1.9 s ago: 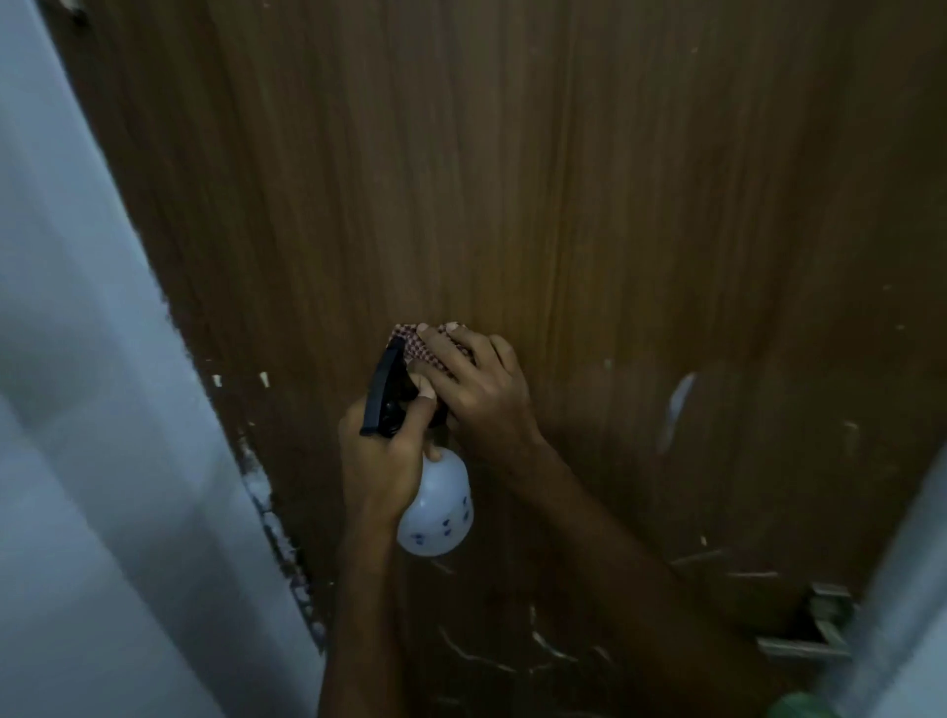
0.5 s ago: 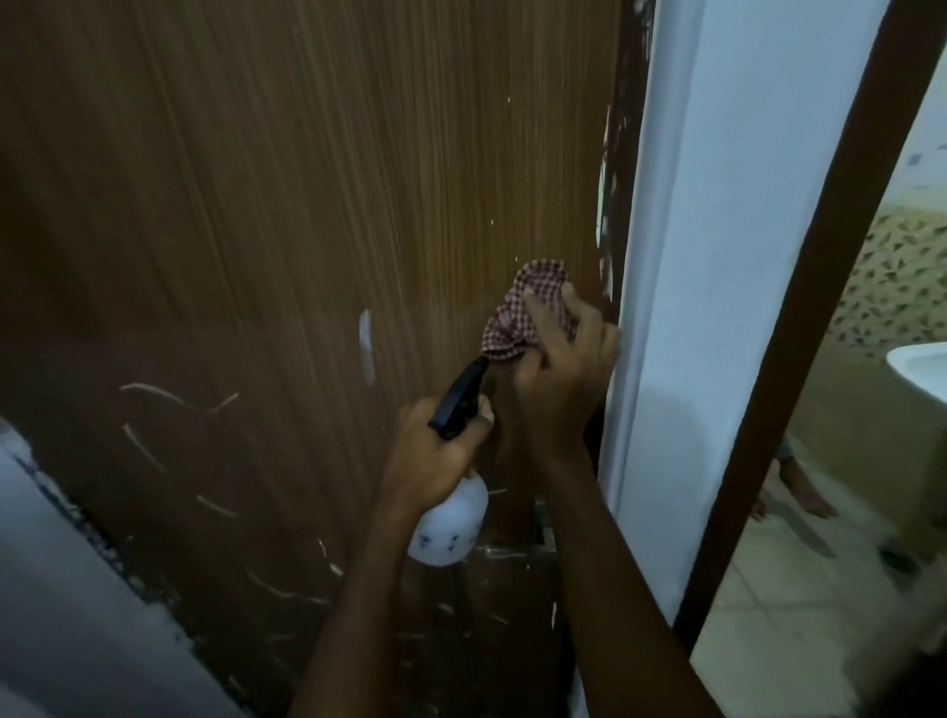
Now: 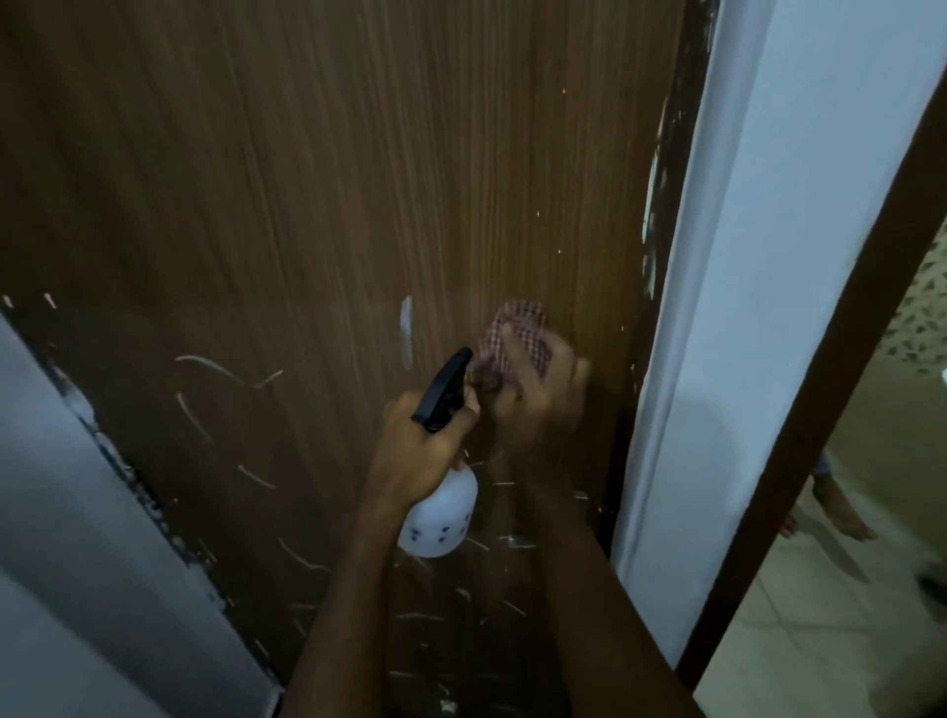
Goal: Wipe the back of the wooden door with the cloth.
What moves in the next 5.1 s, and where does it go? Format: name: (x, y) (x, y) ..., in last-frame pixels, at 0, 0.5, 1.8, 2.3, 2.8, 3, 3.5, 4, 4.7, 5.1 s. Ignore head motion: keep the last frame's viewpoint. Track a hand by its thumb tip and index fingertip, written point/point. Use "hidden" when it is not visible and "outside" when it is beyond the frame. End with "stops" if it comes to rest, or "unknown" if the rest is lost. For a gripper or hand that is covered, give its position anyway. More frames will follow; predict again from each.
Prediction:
red checkered cloth: (513, 340) (464, 367) (366, 292) (296, 325) (259, 330) (299, 339) (251, 332) (187, 322) (156, 383) (101, 348)
white spray bottle with black nozzle: (440, 480) (390, 472) (285, 454) (240, 455) (182, 447) (164, 454) (124, 459) (103, 475) (70, 448) (36, 453)
left hand: (468, 401)/(466, 418) (416, 393)/(414, 411) (313, 382)/(309, 399) (271, 387)/(255, 411) (205, 371)/(192, 388) (188, 380)/(193, 399) (146, 385)/(157, 408) (123, 399)/(128, 421) (85, 377)/(87, 380) (49, 383)/(47, 390)
right hand: (512, 365)/(515, 332) (461, 389)/(460, 356) (377, 314)/(377, 273) (299, 356)/(297, 318) (277, 357)/(259, 319) (307, 361)/(316, 328) (249, 344)/(264, 323) (195, 342)/(203, 311) (159, 406)/(153, 376) (106, 372)/(105, 342)

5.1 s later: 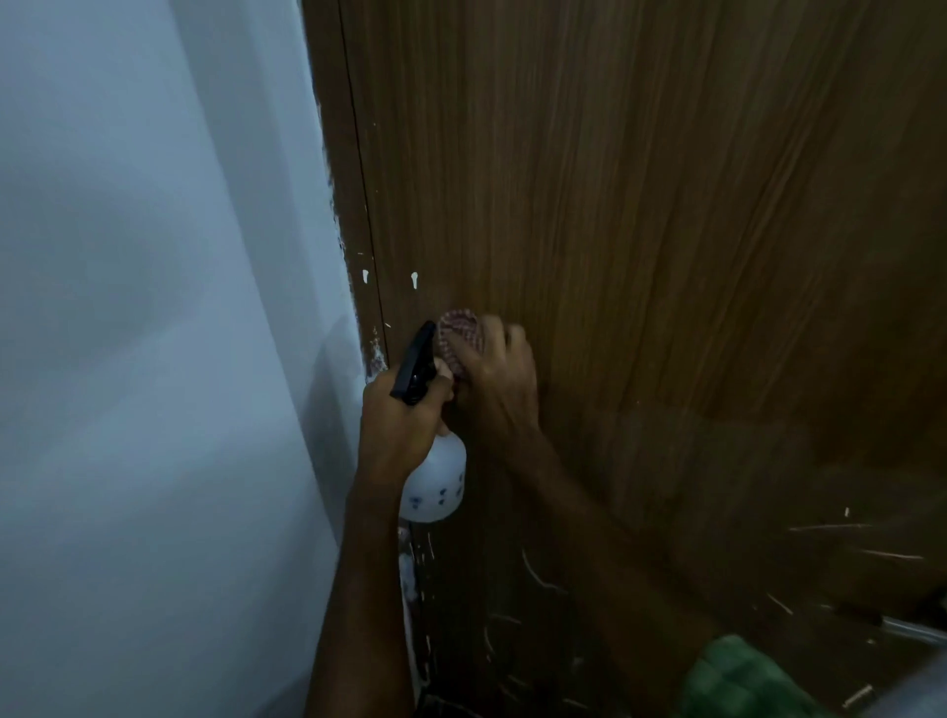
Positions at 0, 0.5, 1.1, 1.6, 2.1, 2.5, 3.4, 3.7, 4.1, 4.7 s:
red checkered cloth: (459, 338) (430, 349) (411, 278) (421, 354) (398, 364) (381, 371) (442, 377) (440, 375) (439, 384) (401, 410)
white spray bottle with black nozzle: (432, 450) (406, 453) (382, 445) (412, 468) (404, 500) (402, 502) (447, 469) (442, 484) (478, 499) (521, 550)
left hand: (441, 374)/(445, 382) (416, 372)/(419, 383) (386, 370)/(393, 376) (416, 394)/(419, 395) (408, 435)/(410, 445) (409, 445)/(413, 447) (443, 396)/(434, 393) (448, 397)/(451, 399) (454, 428)/(447, 420) (403, 416)/(379, 394)
right hand: (460, 364)/(462, 332) (434, 392)/(432, 360) (416, 313)/(416, 274) (436, 396)/(427, 358) (431, 456)/(417, 420) (401, 413)/(386, 374) (467, 433)/(475, 404) (426, 455)/(448, 409) (461, 426)/(474, 420) (482, 465)/(489, 482)

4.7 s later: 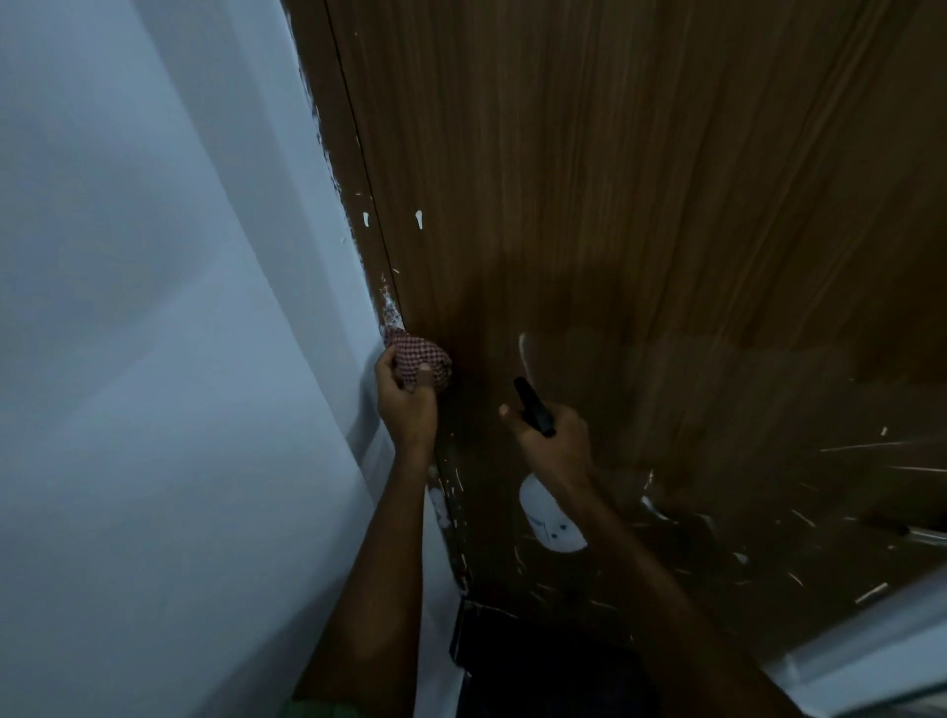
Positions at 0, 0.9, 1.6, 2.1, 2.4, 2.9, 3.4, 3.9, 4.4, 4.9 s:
red checkered cloth: (419, 358) (512, 317) (539, 346) (598, 295) (646, 367) (709, 310) (768, 296) (797, 301) (858, 321) (888, 361)
white spray bottle with black nozzle: (549, 489) (639, 489) (681, 488) (729, 494) (756, 496) (793, 517) (826, 534) (854, 551) (886, 572) (925, 580)
left hand: (421, 365)/(394, 344) (517, 346)/(498, 309) (536, 377)/(543, 339) (584, 336)/(601, 292) (629, 411)/(670, 382) (685, 346)/(722, 306) (756, 325)/(793, 276) (777, 333)/(813, 289) (832, 365)/(875, 310) (851, 404)/(915, 368)
right hand: (506, 409)/(513, 425) (596, 408)/(602, 415) (645, 402)/(654, 413) (688, 406)/(694, 423) (720, 408)/(725, 419) (752, 425)/(769, 435) (787, 440)/(791, 448) (817, 457)/(826, 462) (841, 475)/(843, 486) (876, 482)/(889, 498)

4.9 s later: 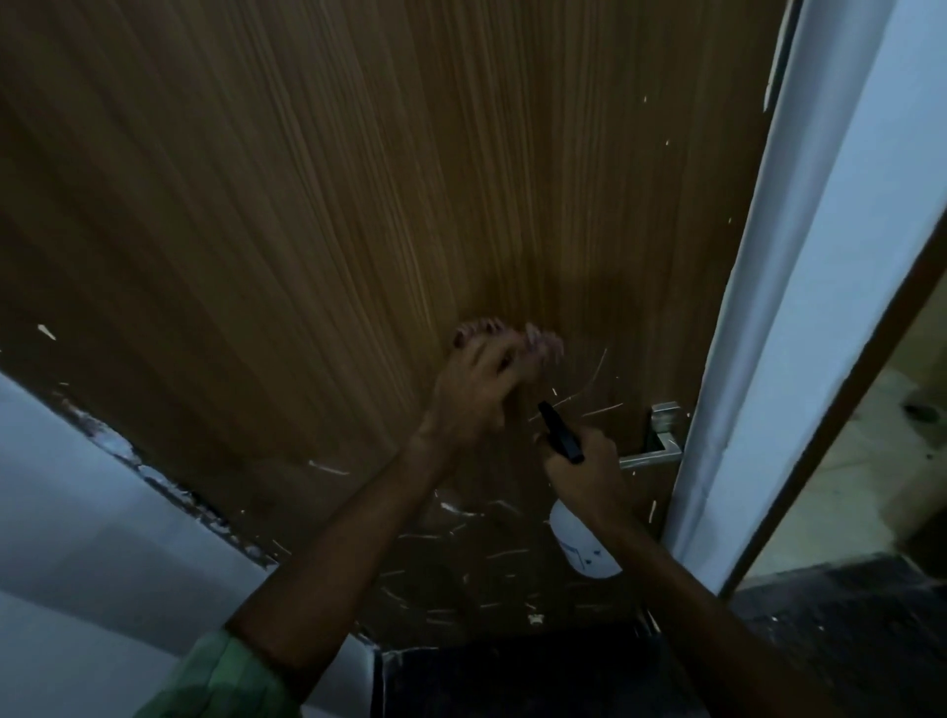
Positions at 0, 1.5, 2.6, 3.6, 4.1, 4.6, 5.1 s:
red checkered cloth: (513, 340) (568, 380) (689, 290) (683, 405) (671, 411) (616, 429) (591, 475)
white spray bottle with black nozzle: (580, 512) (663, 464) (736, 494) (730, 524) (714, 523) (742, 566) (730, 607)
left hand: (505, 383)/(528, 341) (576, 434)/(600, 402) (688, 337)/(704, 284) (656, 457)/(674, 416) (652, 442)/(654, 407) (603, 448)/(591, 421) (596, 494)/(585, 479)
right hand: (542, 440)/(545, 453) (626, 385)/(625, 395) (701, 412)/(711, 430) (686, 443)/(691, 454) (671, 448)/(670, 456) (693, 498)/(696, 501) (667, 537)/(682, 547)

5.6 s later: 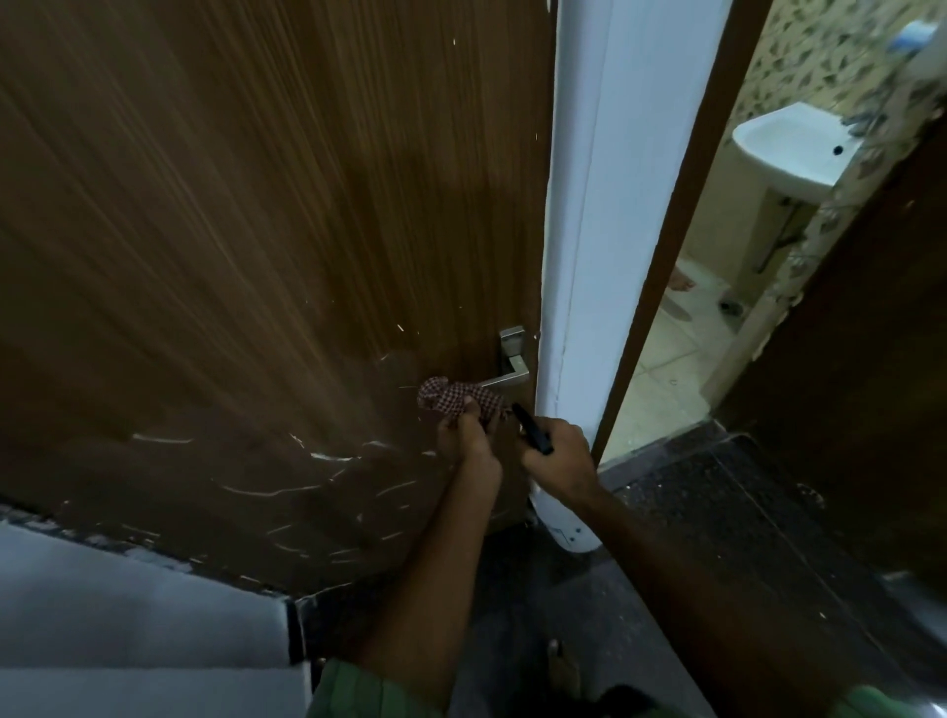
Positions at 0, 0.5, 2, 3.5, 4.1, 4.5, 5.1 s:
red checkered cloth: (460, 398) (460, 393) (526, 357) (456, 393) (451, 382) (484, 394) (500, 373)
white spray bottle with black nozzle: (559, 500) (582, 471) (544, 451) (539, 453) (534, 449) (527, 439) (521, 439)
left hand: (479, 401)/(468, 403) (468, 382)/(467, 393) (522, 376)/(514, 354) (463, 400)/(445, 392) (463, 386)/(456, 375) (489, 394)/(482, 393) (492, 384)/(492, 370)
right hand: (520, 443)/(524, 449) (534, 424)/(541, 429) (529, 402)/(532, 419) (524, 416)/(523, 430) (515, 414)/(513, 425) (514, 401)/(509, 411) (512, 402)/(503, 407)

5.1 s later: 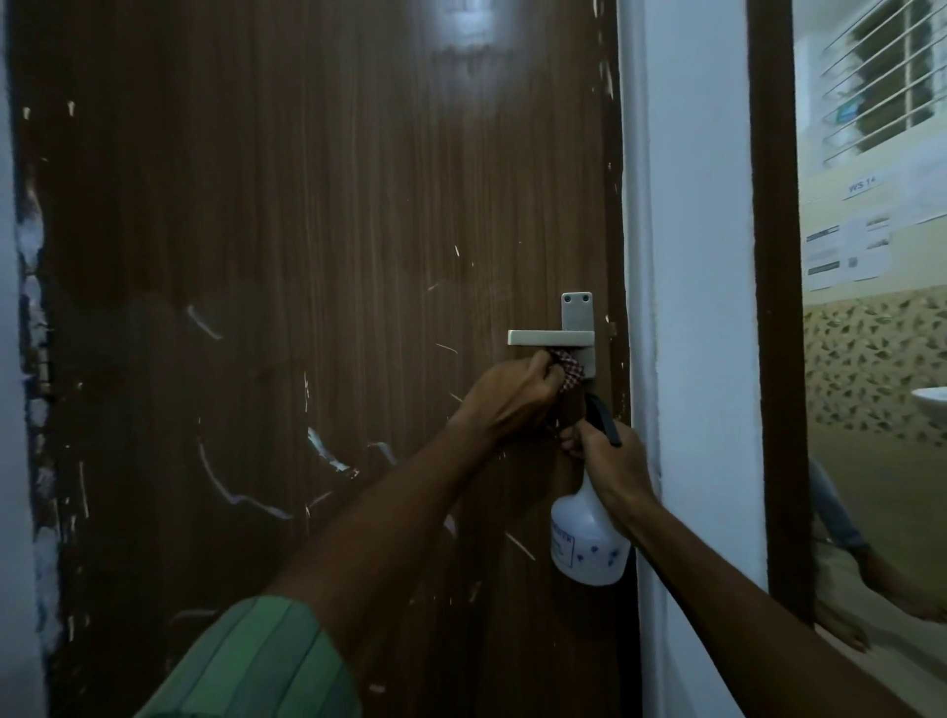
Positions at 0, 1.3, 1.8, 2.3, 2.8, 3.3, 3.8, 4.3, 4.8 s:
red checkered cloth: (564, 370) (486, 248) (424, 259) (329, 264) (308, 284) (331, 265) (287, 314) (210, 337) (211, 347)
white spray bottle with black nozzle: (590, 511) (605, 508) (594, 508) (475, 425) (439, 405) (428, 377) (384, 372) (288, 397) (283, 430)
left hand: (552, 390)/(552, 362) (476, 288)/(475, 246) (421, 305)/(413, 252) (310, 316)/(318, 264) (312, 326)/(297, 281) (326, 304)/(317, 264) (286, 344)/(277, 309) (202, 366)/(203, 335) (205, 381)/(202, 353)
right hand: (578, 426)/(565, 434) (572, 423)/(566, 439) (558, 426)/(564, 443) (425, 341)/(427, 361) (394, 328)/(397, 338) (375, 300)/(379, 325) (310, 310)/(324, 331) (225, 343)/(230, 355) (222, 363)/(234, 380)

